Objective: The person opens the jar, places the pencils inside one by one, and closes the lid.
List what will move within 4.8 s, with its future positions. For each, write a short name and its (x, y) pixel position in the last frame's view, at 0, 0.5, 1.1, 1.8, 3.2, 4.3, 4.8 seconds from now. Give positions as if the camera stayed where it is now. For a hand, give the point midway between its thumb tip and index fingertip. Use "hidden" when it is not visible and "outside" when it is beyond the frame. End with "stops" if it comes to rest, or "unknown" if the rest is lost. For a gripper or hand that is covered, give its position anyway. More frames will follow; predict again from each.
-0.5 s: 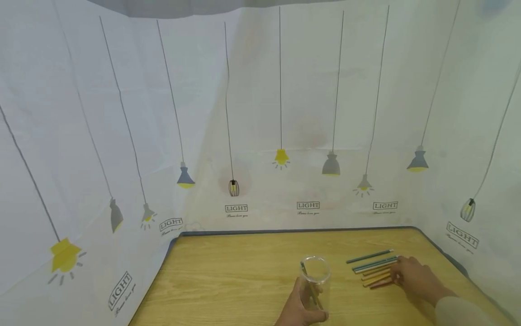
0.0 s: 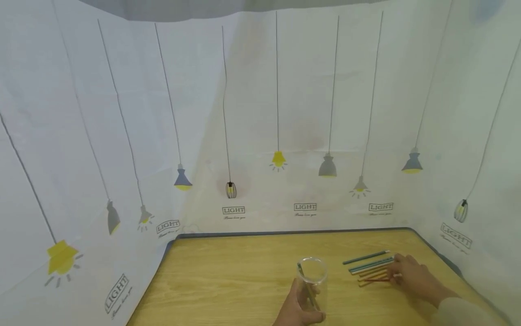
red pencil: (379, 280) (375, 273) (351, 257) (347, 244) (320, 225) (309, 242) (306, 282)
left hand: (317, 289) (317, 289) (317, 288) (316, 288) (325, 260) stops
right hand: (384, 274) (374, 269) (349, 256) (342, 242) (318, 226) (308, 234) (309, 229)

